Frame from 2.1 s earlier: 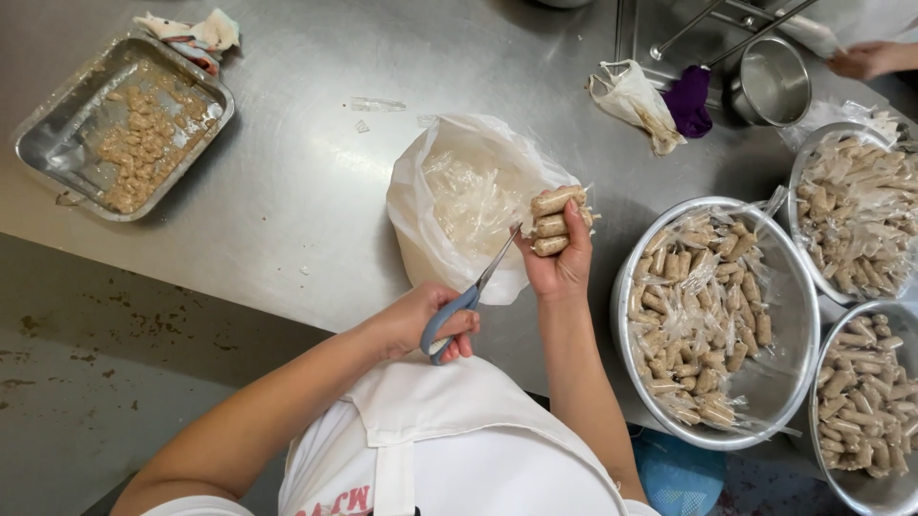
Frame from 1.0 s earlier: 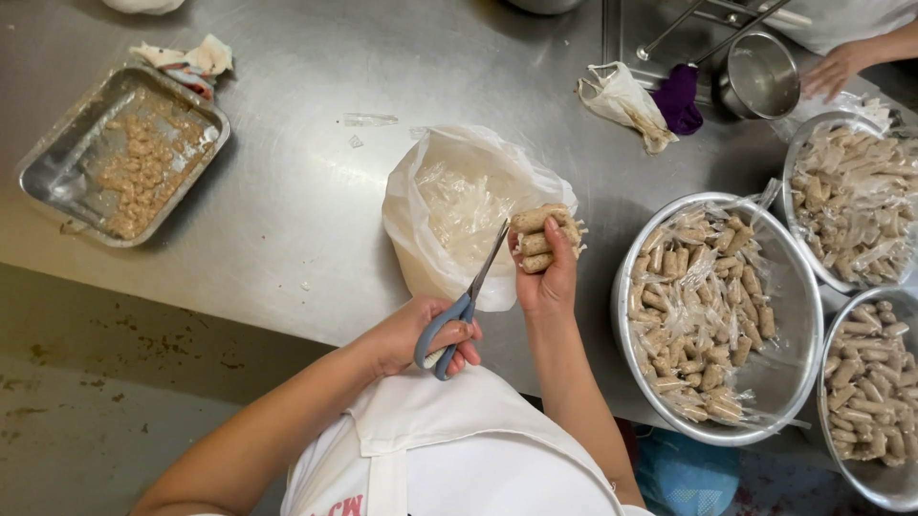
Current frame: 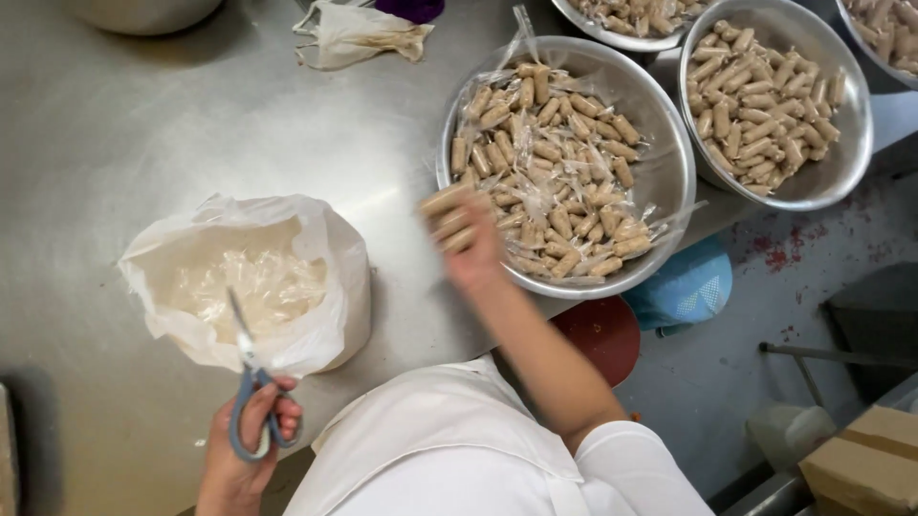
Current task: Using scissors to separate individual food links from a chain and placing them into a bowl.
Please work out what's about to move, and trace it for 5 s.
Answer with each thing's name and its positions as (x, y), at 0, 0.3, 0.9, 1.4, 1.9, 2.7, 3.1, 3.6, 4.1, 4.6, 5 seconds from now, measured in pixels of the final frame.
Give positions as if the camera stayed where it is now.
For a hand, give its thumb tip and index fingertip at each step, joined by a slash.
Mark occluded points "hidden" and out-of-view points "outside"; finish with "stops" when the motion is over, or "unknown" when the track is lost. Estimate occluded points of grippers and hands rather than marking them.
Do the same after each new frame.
blue-handled scissors: (251, 373) (234, 362) (304, 306) (321, 292) (328, 282) (321, 315) (362, 335) (288, 397) (278, 399) (268, 407) (275, 406)
bunch of sausage links: (452, 218) (755, 98) hidden hidden hidden hidden hidden hidden hidden hidden hidden
bunch of sausage links: hidden hidden (597, 192) (611, 155) (608, 129) (581, 161) (429, 201) (326, 279) (299, 313) (301, 303) (291, 326)
left hand: (274, 386)/(293, 385) (258, 369)/(277, 368) (324, 312)/(335, 317) (346, 294)/(354, 301) (350, 285)/(357, 292) (349, 321)/(356, 318) (379, 366)/(359, 363) (309, 426)/(299, 435) (294, 431)/(286, 434) (285, 443)/(284, 442) (291, 443)/(285, 441)
right hand: (460, 200)/(460, 195) (707, 133)/(702, 139) (603, 197)/(598, 182) (604, 158)/(615, 150) (607, 143)/(625, 122) (556, 165)/(580, 147) (416, 229)/(415, 160) (334, 314)/(298, 254) (312, 337)/(260, 287) (322, 311)/(262, 265) (315, 322)/(224, 279)

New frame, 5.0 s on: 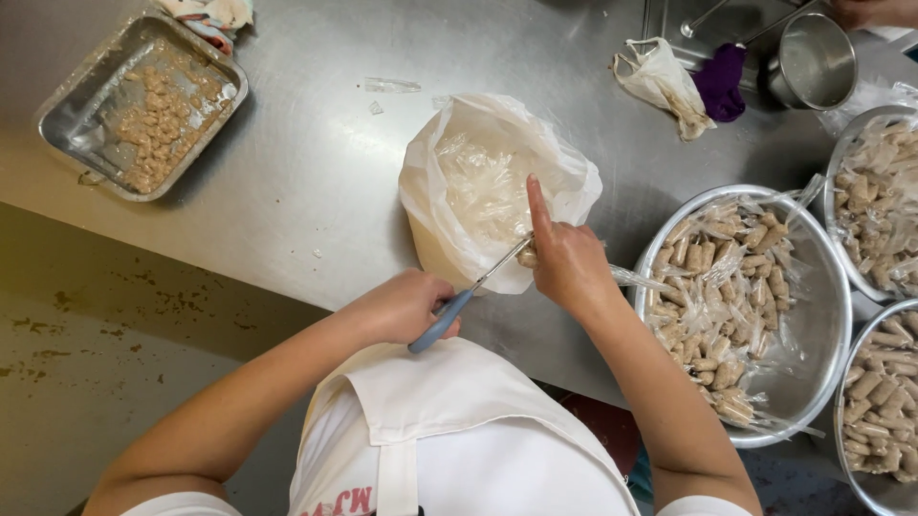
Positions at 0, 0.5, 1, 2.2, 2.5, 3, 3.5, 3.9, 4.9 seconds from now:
blue-handled scissors: (465, 295) (487, 296) (516, 293) (491, 275) (494, 282) (469, 265) (423, 117) (458, 102) (459, 44)
bunch of sausage links: (532, 254) (619, 177) (603, 184) (579, 205) (574, 215) (688, 285) hidden hidden hidden
left hand: (458, 332)/(444, 325) (497, 328)/(497, 337) (529, 317)/(525, 335) (507, 295)/(504, 312) (509, 305)/(507, 319) (482, 285)/(486, 300) (446, 148)/(436, 135) (468, 141)/(460, 92) (470, 86)/(461, 55)
right hand: (544, 265)/(533, 182) (578, 193)/(588, 149) (599, 175)/(625, 160) (581, 192)/(589, 178) (571, 203)/(587, 191) (721, 281)/(709, 276) (830, 272)/(835, 254) (456, 238)/(448, 217) (619, 136)/(625, 130)

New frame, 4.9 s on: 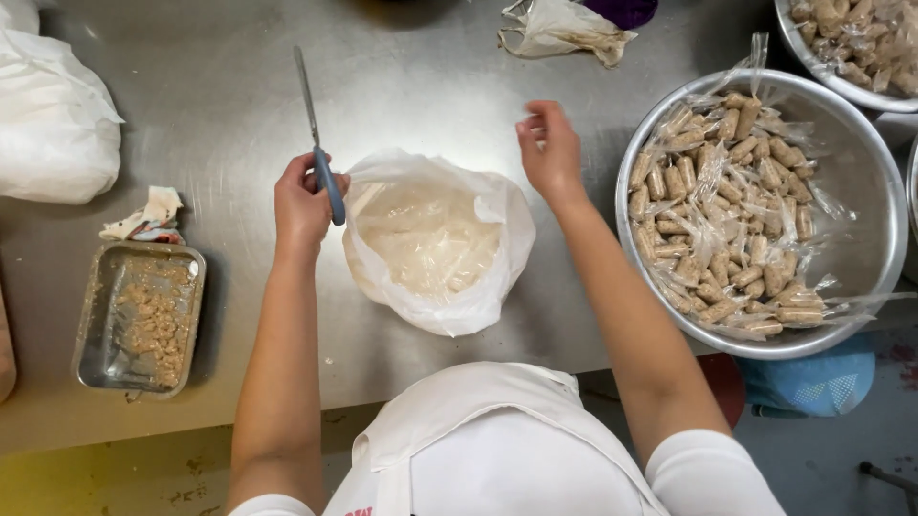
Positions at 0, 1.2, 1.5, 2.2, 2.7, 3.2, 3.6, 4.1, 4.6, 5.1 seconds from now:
blue-handled scissors: (320, 155) (392, 118) (339, 237) (439, 246) (535, 269) (546, 277) (551, 281) (536, 286) (557, 273) (562, 268)
bunch of sausage links: hidden hidden hidden hidden (792, 296) (851, 279) (769, 264) (857, 229) (812, 192) (780, 167)
left hand: (349, 182)/(329, 160) (417, 154)/(411, 133) (367, 250)/(357, 227) (475, 261)/(460, 240) (553, 285)/(549, 255) (560, 297)/(556, 264) (561, 303)/(559, 269) (545, 304)/(538, 272) (562, 292)/(558, 260) (569, 288)/(565, 256)
right hand: (514, 137)/(517, 128) (488, 278)/(487, 256) (651, 253)/(648, 242) (683, 275)/(684, 259) (799, 327)/(775, 302) (828, 266)/(826, 253) (766, 278)/(770, 271) (827, 239)/(852, 235) (799, 199)/(832, 184) (768, 180)/(796, 161)

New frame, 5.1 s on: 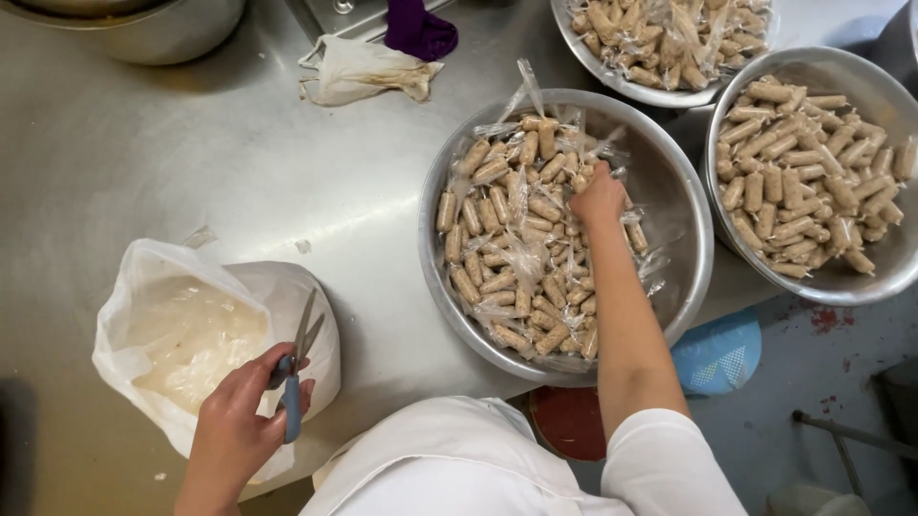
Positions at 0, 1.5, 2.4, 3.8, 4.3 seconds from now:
blue-handled scissors: (293, 367) (172, 507) outside outside (183, 509)
bunch of sausage links: (584, 181) (189, 416) (238, 386) (217, 294) (253, 289)
left hand: (307, 386)/(294, 353) outside outside outside outside
right hand: (575, 195)/(596, 172) (205, 453)/(154, 400) (254, 417)/(232, 375) (197, 287)/(193, 267) (234, 289)/(243, 265)

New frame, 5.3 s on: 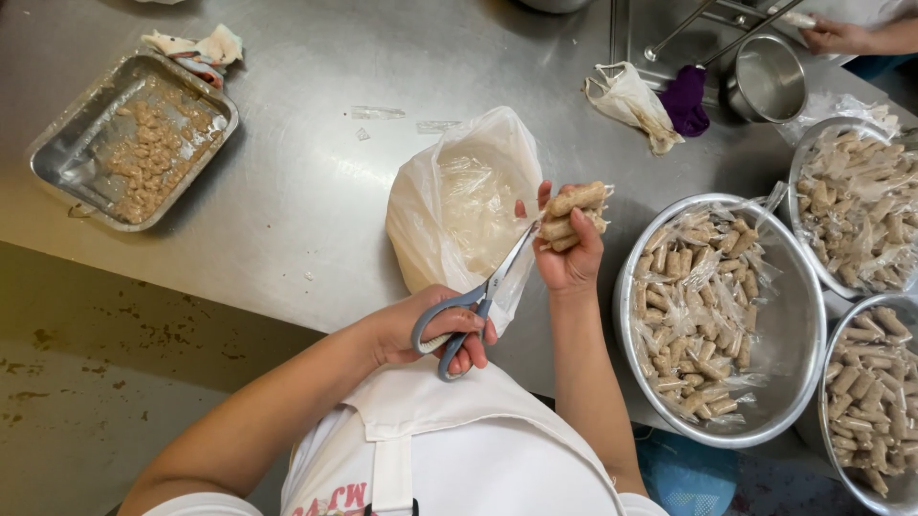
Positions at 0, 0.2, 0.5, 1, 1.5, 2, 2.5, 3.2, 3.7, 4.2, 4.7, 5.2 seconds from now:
blue-handled scissors: (480, 297) (476, 297) (473, 299) (463, 300) (451, 296) (437, 281) (467, 261) (557, 289) (592, 295) (590, 287) (604, 295) (583, 299)
bunch of sausage links: (572, 216) (560, 227) (560, 228) (557, 226) (551, 220) (542, 237) outside hidden hidden hidden hidden hidden
bunch of sausage links: hidden hidden hidden hidden hidden hidden hidden (738, 338) (764, 341) (736, 324) (785, 351) (770, 351)
left hand: (486, 324)/(486, 342) (485, 318)/(487, 336) (482, 322)/(479, 338) (473, 326)/(468, 339) (462, 318)/(458, 333) (444, 299)/(441, 315) (473, 278)/(472, 296) (567, 308)/(559, 317) (604, 313)/(593, 320) (601, 307)/(589, 314) (616, 312)/(604, 319) (596, 319)/(588, 322)
right hand: (572, 211)/(579, 195) (560, 227)/(566, 206) (564, 230)/(566, 210) (564, 226)/(565, 206) (550, 214)/(559, 200) (546, 228)/(548, 216) outside (727, 334)/(742, 341) (760, 345)/(766, 335) (721, 330)/(744, 330) (769, 355)/(789, 357) (747, 340)/(754, 337)

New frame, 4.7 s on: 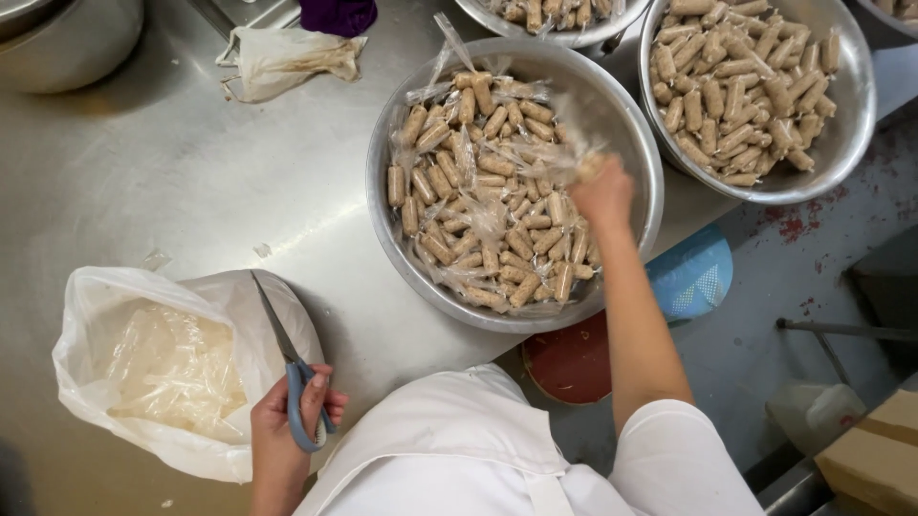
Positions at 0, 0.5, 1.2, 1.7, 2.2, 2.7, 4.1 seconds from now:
blue-handled scissors: (297, 367) (273, 399) (200, 457) (229, 460) (201, 489) (187, 491) outside
bunch of sausage links: (588, 169) (580, 178) (550, 157) (264, 318) (212, 361) (212, 382) (144, 311)
left hand: (320, 373)/(333, 373) (300, 405)/(310, 402) (229, 477)/(240, 463) (253, 488)/(242, 489) outside outside outside
right hand: (577, 187)/(598, 169) (553, 188)/(560, 175) (528, 160)/(551, 155) (280, 358)/(256, 321) (239, 398)/(220, 367) (239, 408)/(218, 381) (127, 308)/(119, 296)

